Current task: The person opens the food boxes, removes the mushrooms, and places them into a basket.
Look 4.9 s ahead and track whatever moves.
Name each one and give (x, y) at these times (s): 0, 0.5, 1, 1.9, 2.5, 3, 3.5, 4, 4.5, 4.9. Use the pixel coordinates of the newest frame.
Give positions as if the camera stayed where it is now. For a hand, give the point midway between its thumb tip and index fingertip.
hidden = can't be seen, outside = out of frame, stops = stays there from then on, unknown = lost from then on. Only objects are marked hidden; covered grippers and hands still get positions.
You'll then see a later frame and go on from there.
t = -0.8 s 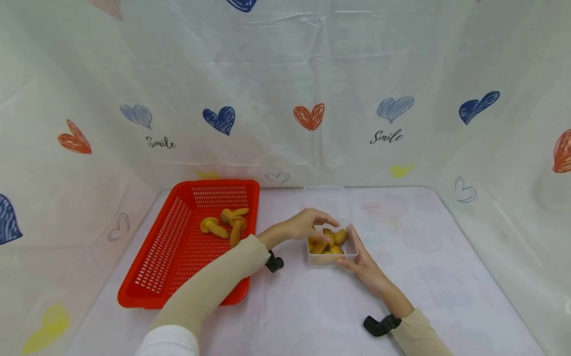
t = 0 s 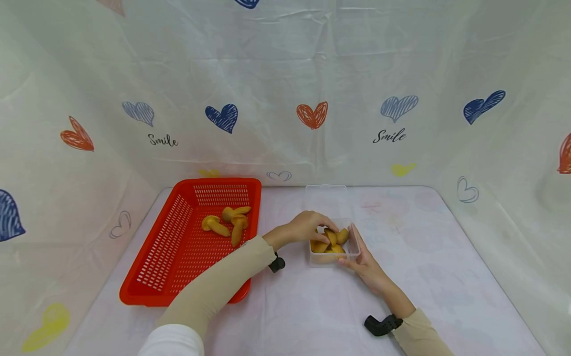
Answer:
yellow mushroom with slim stem: (327, 239) (327, 240) (327, 241) (328, 237) (320, 221) (290, 206) (261, 198) (228, 206) (221, 226) (227, 238)
left hand: (333, 240) (333, 240) (335, 237) (333, 229) (322, 213) (291, 195) (258, 185) (224, 194) (219, 214) (222, 226)

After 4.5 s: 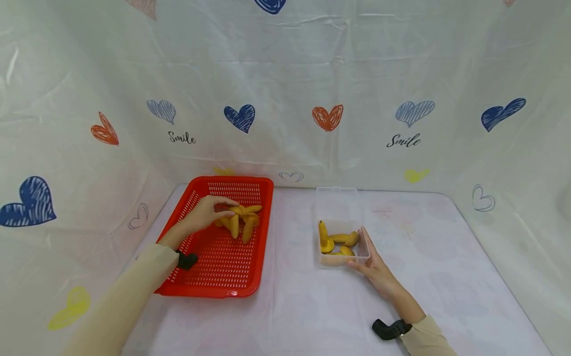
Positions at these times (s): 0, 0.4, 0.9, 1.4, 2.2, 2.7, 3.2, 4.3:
yellow mushroom with slim stem: (235, 222) (240, 235) stops
left hand: (233, 211) (235, 223) (235, 222) (253, 205) (305, 207) (314, 210) (324, 212) (350, 250)

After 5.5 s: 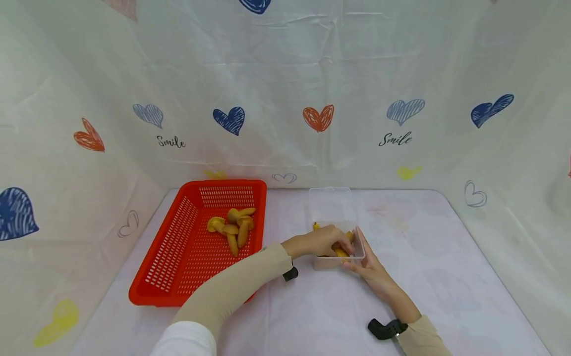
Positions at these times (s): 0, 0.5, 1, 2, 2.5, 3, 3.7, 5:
large yellow mushroom: (340, 253) (340, 253) (340, 252) (337, 236) (308, 212) (270, 213) (229, 242) (234, 259)
left hand: (346, 259) (345, 258) (343, 257) (343, 228) (311, 202) (271, 202) (232, 235) (231, 239)

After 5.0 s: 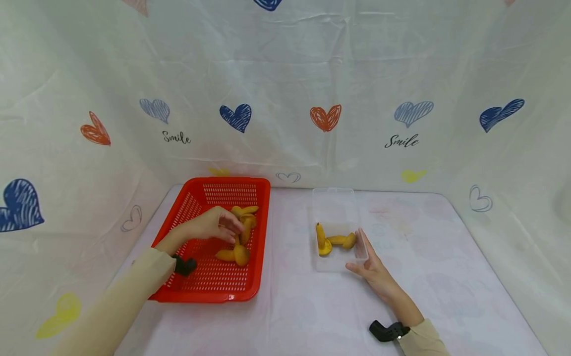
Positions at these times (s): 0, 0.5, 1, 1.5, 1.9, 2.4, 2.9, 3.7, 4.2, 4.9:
yellow mushroom with wide cap: (322, 240) (322, 240) (322, 240) (322, 240) (326, 241) (328, 242) (331, 245) (334, 245) (337, 243) (345, 234)
left hand: (235, 237) (266, 211) (305, 210) (320, 224) (321, 227) (325, 232) (332, 240) (338, 244) (344, 240) (348, 225)

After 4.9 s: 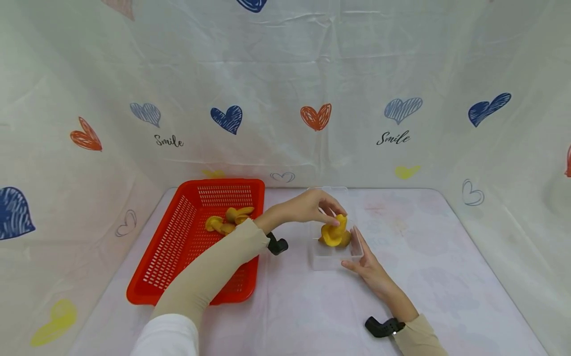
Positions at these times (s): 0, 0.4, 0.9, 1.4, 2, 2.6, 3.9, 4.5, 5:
yellow mushroom with wide cap: (335, 231) (315, 222) (272, 207) (233, 208) (213, 221) (205, 229) (210, 230) stops
left hand: (341, 223) (320, 211) (273, 194) (231, 196) (208, 211) (201, 218) (221, 201) (261, 186) (302, 198)

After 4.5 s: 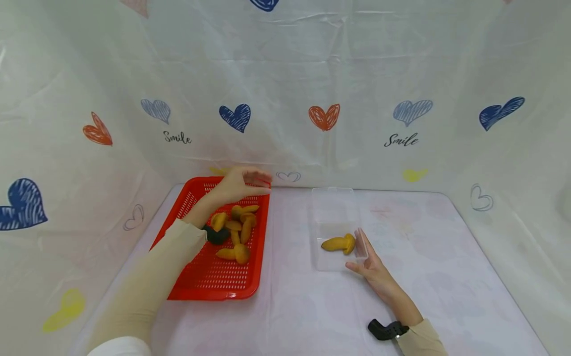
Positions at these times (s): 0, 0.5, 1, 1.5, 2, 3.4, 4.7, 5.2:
dark yellow mushroom: (340, 244) (340, 244) (340, 244) (340, 244) (342, 246) (347, 242) (345, 224) (324, 208)
left hand: (267, 185) (309, 198) (337, 220) (348, 234) (351, 238) (353, 244) (353, 219) (328, 200)

